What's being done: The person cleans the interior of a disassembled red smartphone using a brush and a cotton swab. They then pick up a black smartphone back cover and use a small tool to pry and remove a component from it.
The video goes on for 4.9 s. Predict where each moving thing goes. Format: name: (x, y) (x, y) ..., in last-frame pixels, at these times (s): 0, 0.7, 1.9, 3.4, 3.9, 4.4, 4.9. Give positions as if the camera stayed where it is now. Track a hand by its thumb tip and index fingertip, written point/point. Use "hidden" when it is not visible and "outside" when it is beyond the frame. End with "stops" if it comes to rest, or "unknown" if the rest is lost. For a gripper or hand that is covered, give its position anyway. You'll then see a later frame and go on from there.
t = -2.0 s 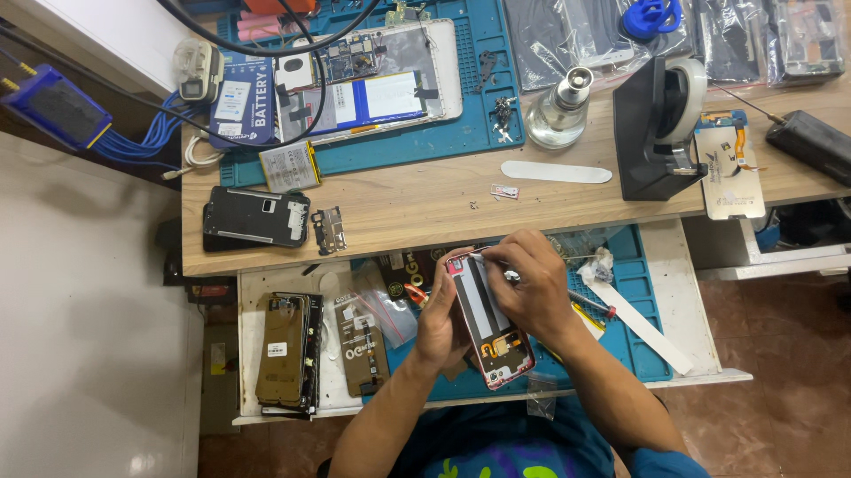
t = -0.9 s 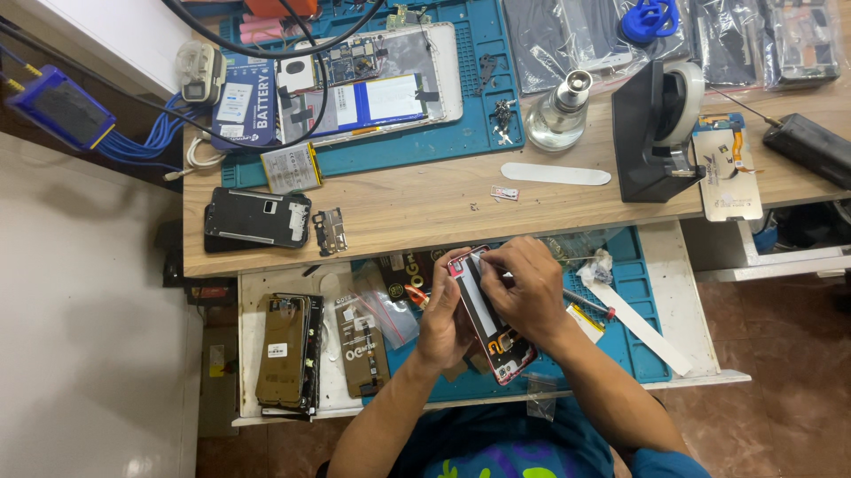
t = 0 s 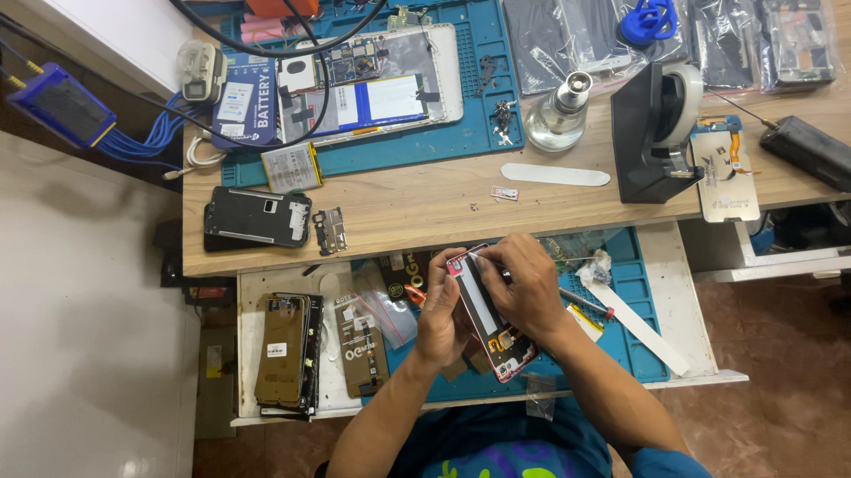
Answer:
red smartphone housing: (491, 315) (496, 318) (496, 319) (484, 302) (486, 299) (467, 306) (456, 319)
white cotton swab: (483, 259) (486, 258) (488, 259) (517, 248) (517, 248) (507, 248) (502, 251)
left hand: (451, 286)/(462, 261) (456, 288)/(466, 265) (456, 290)/(470, 265) (487, 362)/(472, 272) (509, 353)/(474, 276) (470, 331)/(457, 269) (408, 283)/(440, 255)
right hand: (481, 263)/(481, 263) (484, 262)/(484, 262) (487, 264)/(485, 262) (520, 260)/(520, 241) (525, 261)/(516, 249) (514, 266)/(507, 255) (510, 267)/(505, 257)

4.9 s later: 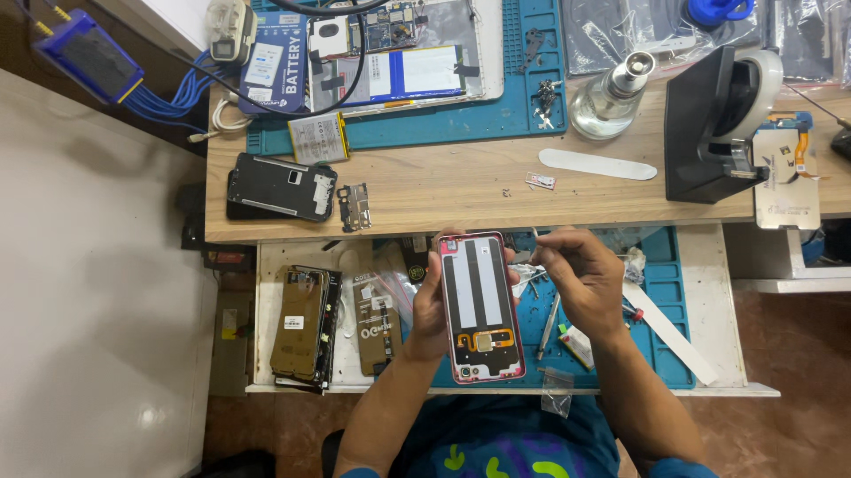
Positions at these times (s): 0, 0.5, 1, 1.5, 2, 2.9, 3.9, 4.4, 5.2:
red smartphone housing: (481, 307) (492, 314) (484, 304) (479, 301) (487, 302) (507, 302) (507, 285) stops
white cotton swab: (537, 240) (522, 251) (532, 243) (551, 230) (528, 248) (504, 260) stops
left hand: (435, 265)/(470, 239) (461, 279)/(496, 257) (451, 257)/(505, 251) (446, 255)/(504, 251) (459, 261)/(503, 255) (483, 279)/(502, 243) (496, 290)/(494, 242) (497, 291)/(494, 242) (503, 295)/(495, 242)
right hand: (544, 257)/(539, 247) (523, 259)/(521, 257) (537, 248)/(531, 244) (559, 240)/(551, 226) (521, 264)/(525, 250) (502, 262)/(500, 262) (500, 264)/(501, 262) (504, 270)/(499, 270) (506, 271)/(509, 269)

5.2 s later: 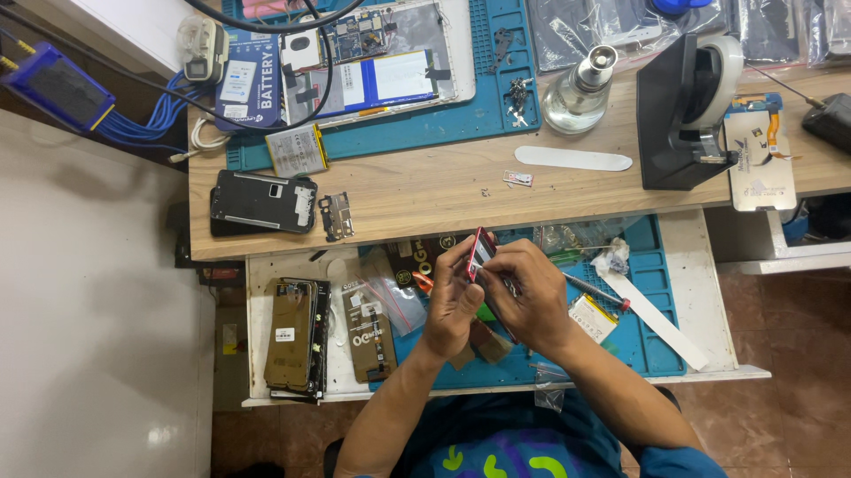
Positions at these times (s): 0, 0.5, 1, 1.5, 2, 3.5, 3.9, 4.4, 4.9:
red smartphone housing: (489, 287) (490, 287) (489, 286) (490, 285) (493, 287) (492, 308) (499, 320) (492, 320) (477, 323)
white cotton swab: (483, 268) (483, 270) (486, 273) (486, 271) (488, 271) (507, 243) (509, 244) (518, 244) (511, 253)
left hand: (482, 297)/(473, 244) (485, 297)/(476, 243) (478, 298)/(470, 247) (483, 299)/(474, 246) (485, 298)/(476, 248) (459, 290)/(481, 251) (477, 294)/(497, 255) (484, 306)/(501, 274) (488, 304)/(514, 283)
right hand: (484, 273)/(486, 270) (484, 272)/(486, 269) (484, 282)/(485, 272) (485, 275)/(487, 275) (490, 273)/(491, 273) (492, 280)/(491, 262) (493, 271)/(497, 262) (497, 273)/(501, 264) (509, 281)/(500, 284)

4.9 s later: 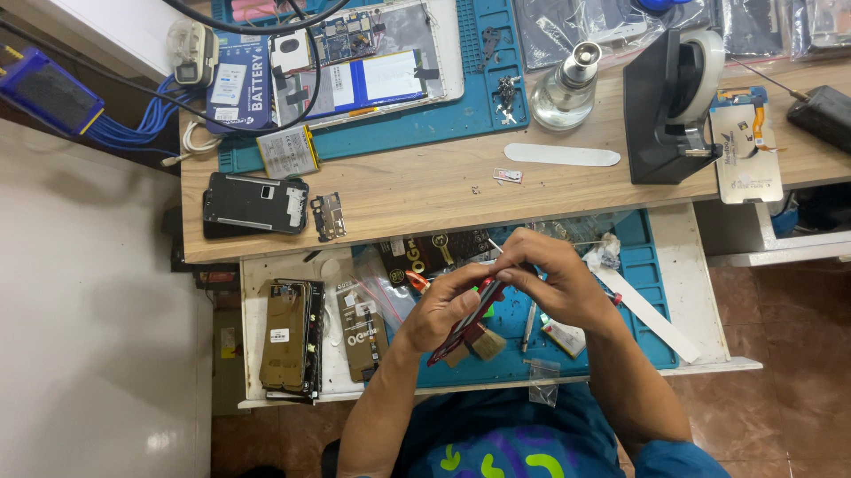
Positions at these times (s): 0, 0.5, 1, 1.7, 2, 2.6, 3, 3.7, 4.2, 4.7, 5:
red smartphone housing: (468, 319) (451, 299) (439, 292) (445, 294) (448, 296) (452, 300) (451, 301) (447, 300) (455, 303) stops
white cotton swab: (499, 248) (508, 243) (503, 248) (504, 238) (508, 238) (610, 63) (596, 53) (508, 217) (472, 244) stops
left hand: (478, 299)/(504, 279) (420, 260)/(465, 242) (403, 253)/(445, 235) (410, 253)/(459, 240) (415, 254)/(462, 239) (415, 254)/(463, 242) (416, 253)/(463, 244) (412, 255)/(461, 246) (426, 260)/(470, 256) (427, 270)/(471, 246) (430, 268)/(468, 246)
right hand: (497, 276)/(488, 279) (509, 268)/(503, 275) (507, 263)/(488, 252) (499, 255)/(498, 243) (509, 243)/(508, 236) (616, 65)/(616, 66) (624, 62)/(608, 62) (515, 222)/(510, 222) (477, 253)/(471, 250) stops

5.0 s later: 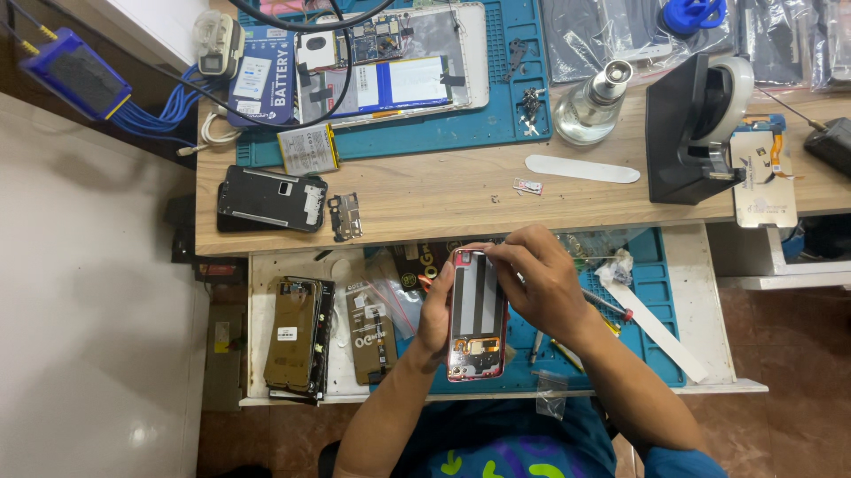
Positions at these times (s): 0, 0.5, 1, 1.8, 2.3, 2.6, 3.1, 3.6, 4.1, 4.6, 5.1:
white cotton swab: (489, 252) (493, 254) (486, 259) (489, 256) (496, 258) (496, 258) (489, 267) stops
left hand: (452, 274)/(490, 254) (451, 276)/(491, 253) (462, 282)/(494, 264) (465, 290)/(495, 270) (457, 275)/(492, 255) (458, 276)/(493, 255) (450, 264)/(485, 245) (455, 270)/(491, 256) stops
right hand: (495, 261)/(491, 260) (495, 260)/(490, 262) (488, 261)/(482, 263) (494, 259)/(486, 261) (497, 256)/(494, 260) (500, 262)/(494, 263) (494, 273)/(492, 273) (491, 274)/(485, 279) stops

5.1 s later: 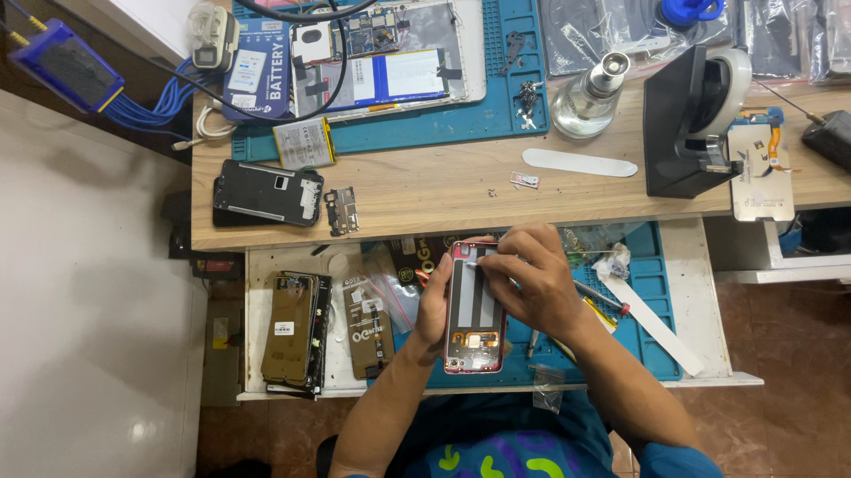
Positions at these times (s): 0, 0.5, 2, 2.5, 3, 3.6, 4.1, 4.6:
red smartphone housing: (476, 307) (474, 307) (475, 307) (467, 302) (462, 296) (442, 267) (428, 264) (439, 251)
white cotton swab: (483, 263) (482, 265) (485, 265) (519, 242) (505, 250) (496, 265) (484, 275) (499, 255)
left hand: (455, 264)/(486, 241) (453, 266)/(484, 243) (450, 265)/(488, 244) (437, 254)/(478, 246) (424, 254)/(475, 245) (390, 254)/(431, 221) (366, 257)/(403, 214) (439, 280)/(468, 233)
right hand: (490, 270)/(483, 274) (487, 270)/(482, 276) (494, 272)/(486, 276) (527, 248)/(517, 245) (510, 256)/(503, 252) (493, 268)/(489, 268) (483, 279)/(481, 277) (500, 264)/(499, 255)

